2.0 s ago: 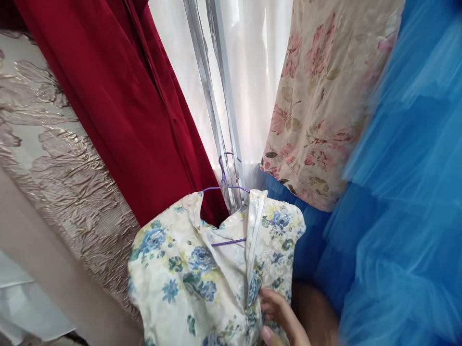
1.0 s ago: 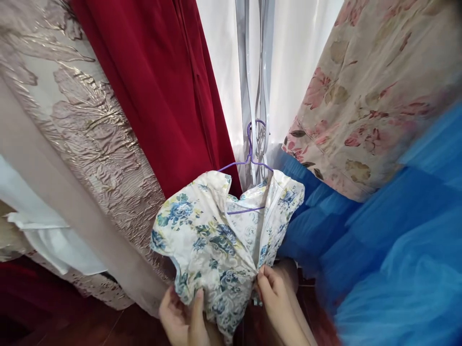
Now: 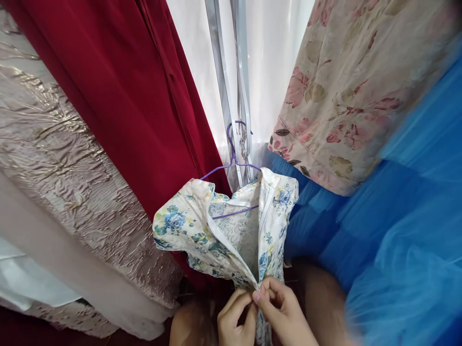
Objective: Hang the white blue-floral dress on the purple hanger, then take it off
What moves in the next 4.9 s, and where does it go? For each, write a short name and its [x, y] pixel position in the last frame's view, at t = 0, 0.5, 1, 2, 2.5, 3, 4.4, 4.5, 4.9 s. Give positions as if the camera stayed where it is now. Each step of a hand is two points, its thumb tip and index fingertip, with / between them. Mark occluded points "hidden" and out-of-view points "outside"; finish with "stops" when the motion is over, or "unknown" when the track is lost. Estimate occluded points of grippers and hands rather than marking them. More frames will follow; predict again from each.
white blue-floral dress: [231, 240] [227, 242] [221, 244] [235, 249] [237, 231] [268, 269] [256, 249] [251, 252] [229, 241]
left hand: [256, 298]/[263, 302] [244, 305]/[250, 314] [248, 305]/[249, 317] [216, 195]/[217, 199] [151, 207]/[150, 210] [257, 261]/[259, 265] unknown
right hand: [254, 291]/[261, 303] [243, 271]/[245, 294] [237, 195]/[234, 210] [230, 213]/[236, 222] [242, 274]/[244, 286] [249, 329]/[246, 282] [265, 175]/[264, 176] [265, 179]/[264, 180] [269, 176]/[271, 178]

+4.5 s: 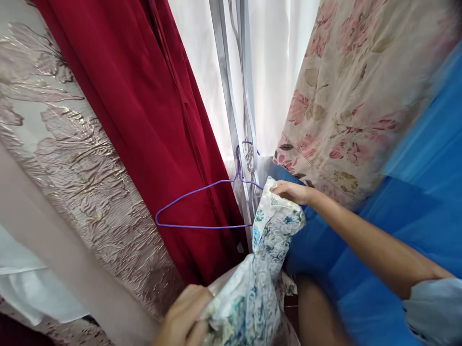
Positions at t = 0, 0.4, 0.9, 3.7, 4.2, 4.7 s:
white blue-floral dress: [260, 269] [238, 258] [252, 258] [235, 257] [253, 250] [257, 246]
right hand: [272, 194]/[271, 194] [276, 191]/[277, 192] [286, 191]/[292, 198] [259, 274]/[260, 285] [262, 310]/[269, 324] [266, 314]/[266, 328]

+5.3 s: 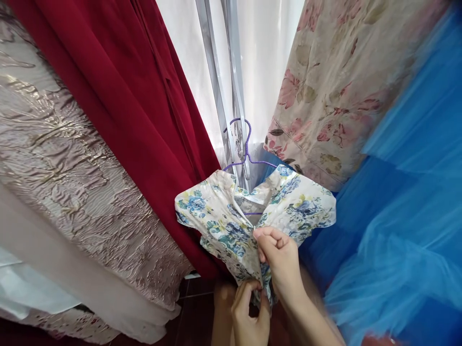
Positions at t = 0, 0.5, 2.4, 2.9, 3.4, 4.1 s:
white blue-floral dress: [249, 226] [245, 230] [265, 237] [297, 252] [281, 294] [240, 259]
left hand: [263, 291]/[265, 294] [275, 288]/[278, 290] unknown
right hand: [255, 230]/[254, 240] [255, 189]/[253, 196] [271, 277]/[276, 282] [281, 297]/[276, 260] [286, 285]/[281, 288] [264, 194]/[265, 203]

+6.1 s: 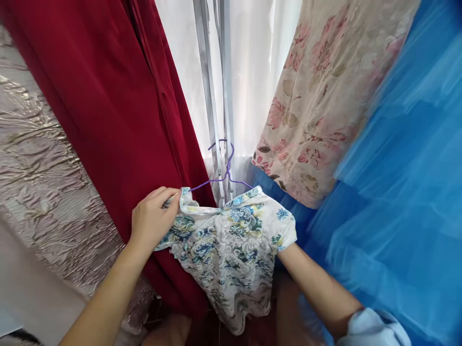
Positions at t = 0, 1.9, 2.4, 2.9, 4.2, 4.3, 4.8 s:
white blue-floral dress: [231, 250] [196, 258] [201, 250] [215, 244] [220, 255] stops
right hand: [274, 205]/[271, 206] [229, 289]/[227, 285] [226, 293]/[232, 308] [224, 320]/[231, 334] [224, 205]/[222, 213] [224, 205]/[222, 213] [219, 210]/[225, 222]

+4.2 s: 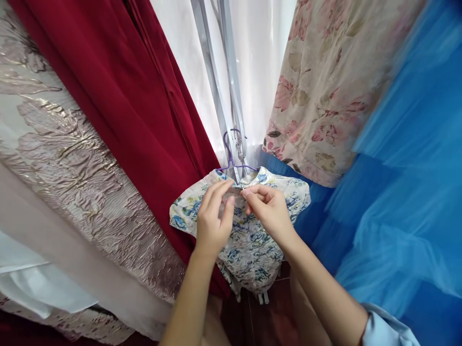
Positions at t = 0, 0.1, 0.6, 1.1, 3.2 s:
white blue-floral dress: [245, 235] [244, 235] [246, 234] [237, 225] [244, 249]
left hand: [230, 200]/[233, 187] [236, 189]/[240, 186] [229, 181]/[230, 182] [156, 192]/[157, 199] [190, 277]/[195, 265]
right hand: [243, 190]/[242, 199] [242, 191]/[242, 199] [238, 197]/[244, 207] [260, 251]/[266, 256] [267, 172]/[266, 177]

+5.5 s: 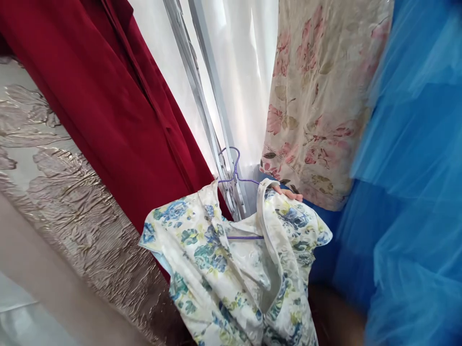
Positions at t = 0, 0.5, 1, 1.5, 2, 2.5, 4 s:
white blue-floral dress: [238, 274] [228, 275] [237, 266] [245, 253] [242, 258] [240, 273] [263, 261]
purple wire hanger: [235, 182] [233, 194] stops
right hand: [272, 218]/[256, 223] [252, 326]/[255, 320] [257, 306]/[264, 328] [262, 302]/[269, 324] [239, 210]/[243, 221] [247, 208]/[250, 217] [274, 297]/[280, 306]

